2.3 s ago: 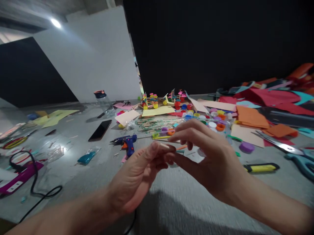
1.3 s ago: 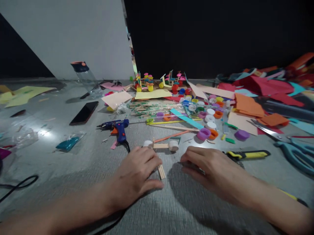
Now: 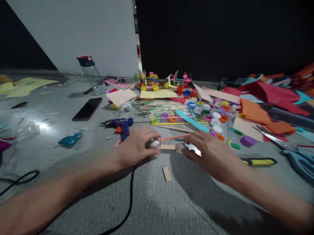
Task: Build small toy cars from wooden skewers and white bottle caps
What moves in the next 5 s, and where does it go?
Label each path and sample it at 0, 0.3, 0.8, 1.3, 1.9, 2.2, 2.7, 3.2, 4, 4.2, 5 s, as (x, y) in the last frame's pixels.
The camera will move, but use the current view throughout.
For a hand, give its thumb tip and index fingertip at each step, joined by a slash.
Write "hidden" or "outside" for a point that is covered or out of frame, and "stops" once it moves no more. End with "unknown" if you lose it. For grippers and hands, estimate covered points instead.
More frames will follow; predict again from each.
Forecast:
short flat bundle of wooden skewer pieces: (167, 174) (167, 174) (163, 170) (166, 171) (164, 170) (162, 161) (163, 166) (165, 173) (159, 175) (155, 172) (164, 173)
left hand: (160, 151)/(161, 140) (148, 131)/(145, 139) (152, 140)/(150, 145) (154, 148)/(154, 152) (167, 170)/(162, 170) (160, 163)/(158, 164) (152, 169)/(156, 170) (153, 183)/(157, 181) (167, 188)/(168, 174) (164, 181)/(165, 171) (166, 181)/(172, 166)
right hand: (185, 147)/(183, 144) (185, 173)/(189, 180) (165, 175)/(170, 177) (169, 170)/(171, 176) (168, 174)/(167, 176) (174, 168)/(169, 151) (182, 155)/(190, 175) (174, 168)/(177, 182) (164, 175)/(171, 189) (167, 165)/(170, 175) (167, 177)/(171, 179)

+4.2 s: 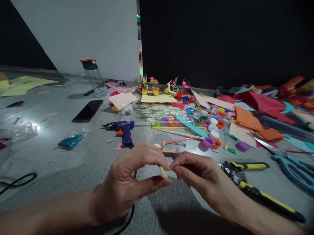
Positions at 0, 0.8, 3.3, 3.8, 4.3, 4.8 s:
short flat bundle of wooden skewer pieces: (164, 173) (170, 174) (166, 160) (159, 158) (168, 175) (167, 175)
blue hot glue gun: (125, 129) (125, 129) (257, 141) (221, 146) (231, 150) (229, 147)
left hand: (170, 182)/(172, 172) (171, 183)/(176, 168) (170, 165)/(168, 170) (162, 163)/(162, 162) (167, 175)/(170, 179) (160, 155)/(166, 142)
right hand: (172, 167)/(174, 177) (172, 179)/(176, 180) (249, 146)/(241, 149) (210, 160)/(217, 165) (219, 166)/(221, 168) (218, 160)/(222, 171)

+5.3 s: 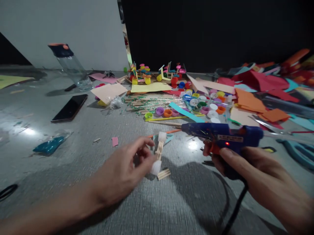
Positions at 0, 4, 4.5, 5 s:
toy car frame of skewers with white bottle-cap wheels: (159, 153) (154, 156) (149, 151) (149, 151)
blue hot glue gun: (227, 138) hidden hidden (247, 121)
left hand: (156, 155)/(157, 148) (148, 144)/(159, 138) (139, 128)/(150, 124) (175, 188)/(168, 189)

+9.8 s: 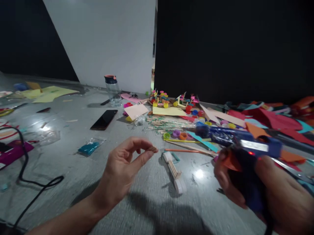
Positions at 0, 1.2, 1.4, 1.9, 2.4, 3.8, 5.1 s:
short flat bundle of wooden skewer pieces: (154, 149) (98, 155) (126, 153) (179, 149) (177, 154) (171, 157) (171, 159)
blue hot glue gun: (245, 149) (130, 139) (119, 138) stops
left hand: (153, 149)/(151, 146) (98, 158)/(95, 152) (129, 155)/(124, 149) (183, 150)/(176, 144) (166, 159)/(175, 147) (166, 156)/(172, 151) (164, 159)/(176, 153)

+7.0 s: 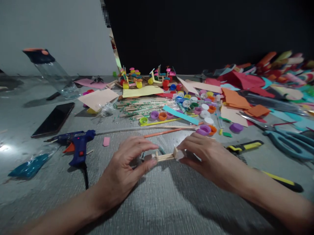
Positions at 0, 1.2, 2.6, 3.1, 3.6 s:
short flat bundle of wooden skewer pieces: (158, 156) hidden (157, 162) (158, 158) (164, 161)
toy car frame of skewers with white bottle-cap wheels: (166, 157) (152, 164) (165, 162) (167, 157) (170, 159)
left hand: (154, 161)/(160, 151) (155, 168)/(151, 166) (156, 173)/(155, 158) (152, 166)/(156, 158) (141, 153)/(144, 155)
right hand: (182, 156)/(180, 157) (150, 154)/(166, 164) (171, 148)/(175, 148) (183, 157)/(180, 153) (203, 133)/(204, 141)

